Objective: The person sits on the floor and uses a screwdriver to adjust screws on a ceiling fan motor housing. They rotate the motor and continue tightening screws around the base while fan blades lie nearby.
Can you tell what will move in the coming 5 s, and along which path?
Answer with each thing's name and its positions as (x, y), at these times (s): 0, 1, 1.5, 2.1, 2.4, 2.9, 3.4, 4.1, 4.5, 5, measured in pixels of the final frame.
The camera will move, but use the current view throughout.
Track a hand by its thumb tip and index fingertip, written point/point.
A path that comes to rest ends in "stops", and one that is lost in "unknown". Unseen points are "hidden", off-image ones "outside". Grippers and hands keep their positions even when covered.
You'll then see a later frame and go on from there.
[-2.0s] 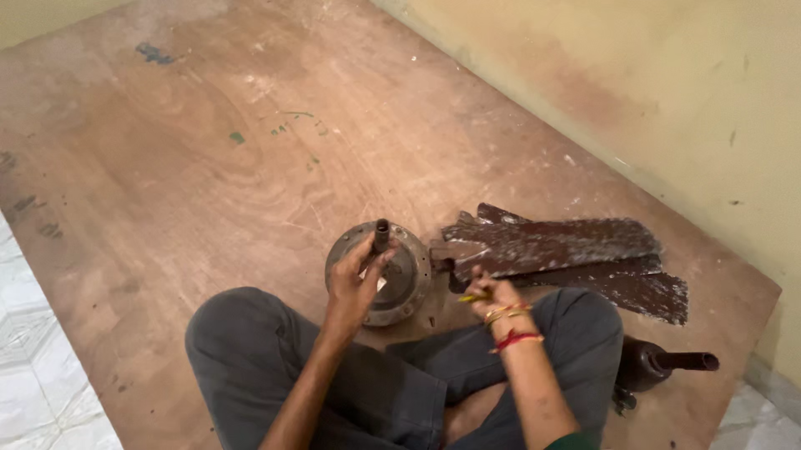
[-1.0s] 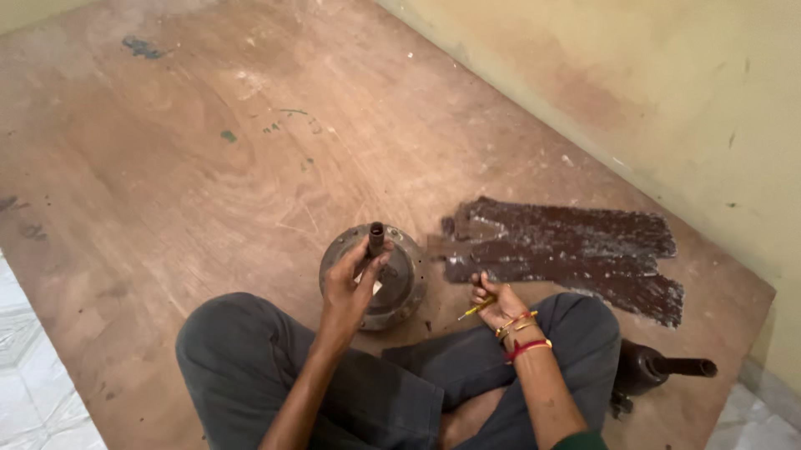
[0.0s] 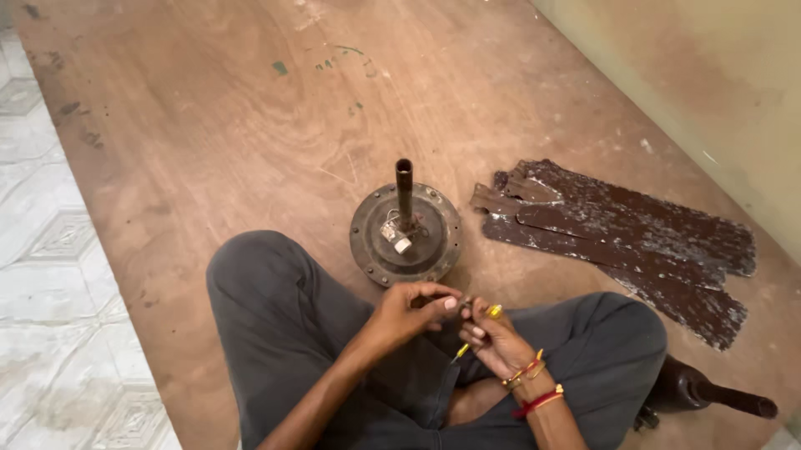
small yellow screwdriver: (478, 331) (465, 334) (473, 334) (501, 298) (480, 250) (475, 256) (466, 261) (471, 256) stops
left hand: (447, 302)/(454, 295) (452, 310)/(455, 292) (442, 308)/(446, 295) (425, 276)/(414, 240) (396, 223)/(377, 170) (409, 224)/(408, 199) (407, 228)/(408, 196) (408, 225)/(408, 196) (407, 226)/(406, 193) (407, 225)/(410, 200)
right hand: (479, 301)/(473, 308) (465, 307)/(452, 307) (461, 311)/(456, 308) (479, 271)/(477, 266) (461, 246)/(461, 236) (463, 250)/(457, 241) (468, 256)/(452, 248) (452, 250)/(468, 248) (453, 250)/(460, 244) (449, 250)/(473, 252)

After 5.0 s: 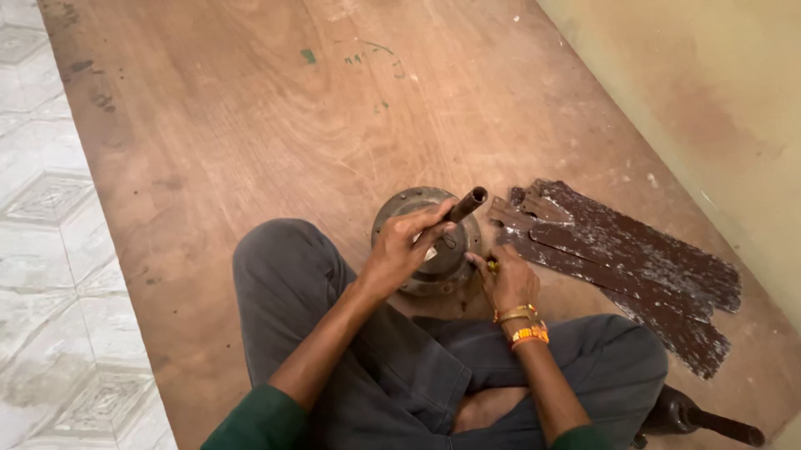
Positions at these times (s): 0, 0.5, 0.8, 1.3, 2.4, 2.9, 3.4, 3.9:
small yellow screwdriver: (491, 266) (493, 274) (473, 309) (508, 278) (482, 245) (481, 246) (484, 244) (505, 253)
right hand: (469, 257)/(490, 262) (475, 264)/(493, 275) (471, 312)/(465, 301) (493, 272)/(497, 259) (491, 245)/(477, 239) (486, 248)/(478, 244) (467, 235)/(484, 243) (483, 246)/(488, 235)

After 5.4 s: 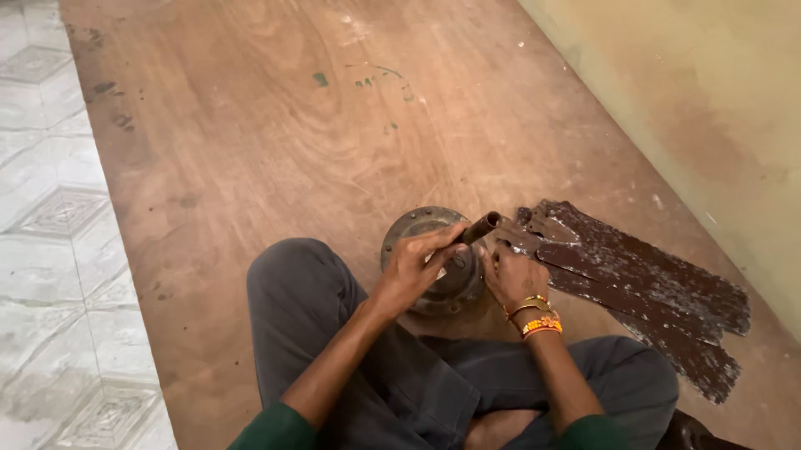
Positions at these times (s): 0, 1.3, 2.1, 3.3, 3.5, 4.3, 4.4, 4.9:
small yellow screwdriver: hidden (491, 274) (521, 293) (509, 274) (508, 274) (496, 266) stops
right hand: (481, 252)/(496, 260) (477, 269)/(491, 278) (526, 276)/(521, 266) (517, 268)/(528, 266) (515, 269)/(526, 266) (490, 270)/(492, 244) (490, 264)/(500, 238) (502, 263)/(520, 235)

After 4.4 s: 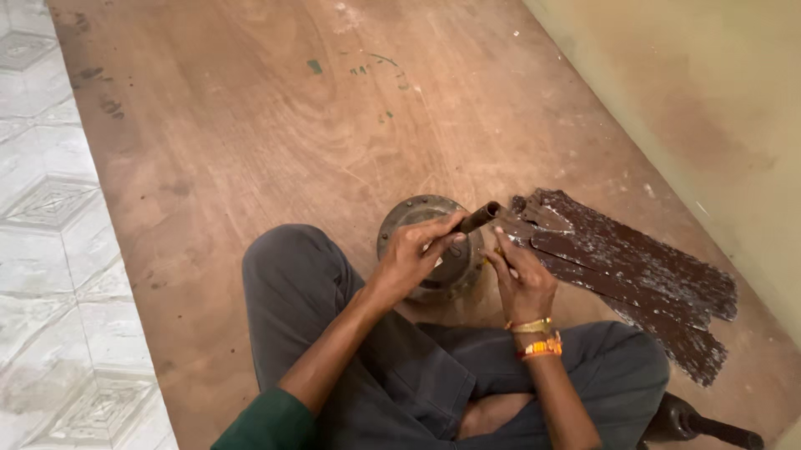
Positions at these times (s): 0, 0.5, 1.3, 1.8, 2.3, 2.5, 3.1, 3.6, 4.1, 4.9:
right hand: (488, 253)/(498, 227) (500, 252)/(518, 223) (501, 259)/(509, 229) (497, 259)/(509, 233) (497, 258)/(503, 235) (500, 258)/(504, 246) (504, 256)/(515, 239) (511, 249)/(515, 233) (508, 247)/(515, 232) (503, 242)/(508, 210)

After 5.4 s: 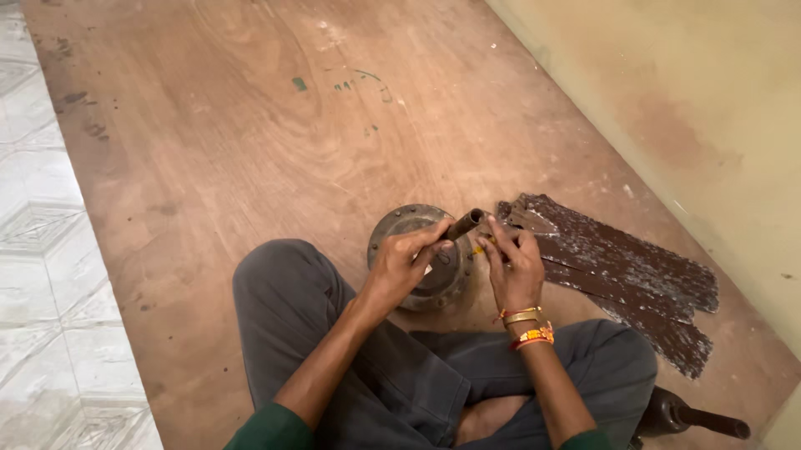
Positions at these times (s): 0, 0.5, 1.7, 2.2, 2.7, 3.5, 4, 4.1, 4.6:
round metal ceiling fan motor with shaft: (421, 257) (420, 257) (425, 256) (426, 255) (426, 254) (433, 263) (425, 274) stops
small yellow screwdriver: (483, 246) (483, 247) hidden (488, 246) (487, 245) (490, 255) (491, 387) (486, 379) (470, 363)
left hand: (445, 246)/(449, 215) (441, 245)/(446, 216) (446, 244)/(447, 215) (445, 243)/(445, 216) (445, 243)/(446, 219) (449, 245)/(449, 219) (399, 262)/(374, 229) (381, 258)/(348, 234) (372, 284)/(377, 268)
right hand: (485, 244)/(492, 216) (488, 246)/(494, 215) (480, 250)/(485, 225) (491, 240)/(497, 217) (494, 246)/(494, 225) (498, 260)/(501, 244) (479, 320)/(472, 333) (476, 318)/(465, 326) (456, 302)/(452, 319)

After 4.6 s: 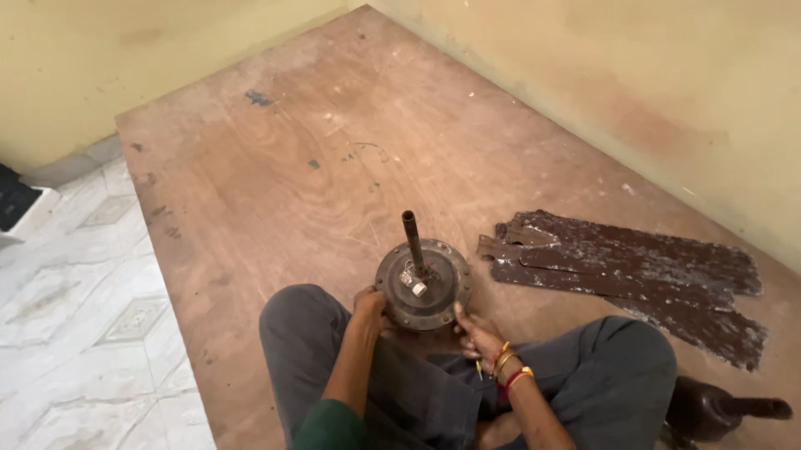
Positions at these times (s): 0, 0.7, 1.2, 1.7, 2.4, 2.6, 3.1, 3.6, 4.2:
round metal ceiling fan motor with shaft: (423, 284) (452, 257) (447, 251) (449, 251) (449, 251) (449, 251) (449, 251) (449, 251) (455, 245)
small yellow screwdriver: (478, 364) (500, 347) (508, 341) (509, 348) (511, 341) (513, 326) (516, 332) (506, 326) (518, 292)
left hand: (387, 299)/(392, 285) (410, 270)/(408, 252) (408, 257)/(397, 249) (390, 235)/(390, 239) (387, 238)/(399, 249) (381, 238)/(396, 248) (389, 252)/(391, 252) (404, 254)/(404, 253) (431, 258)/(426, 249)
right hand: (459, 307)/(459, 325) (481, 291)/(482, 307) (513, 301)/(504, 294) (520, 307)/(511, 312) (512, 315)/(509, 306) (517, 310)/(514, 297) (535, 315)/(521, 313) (526, 313)/(518, 304) (529, 284)/(521, 282)

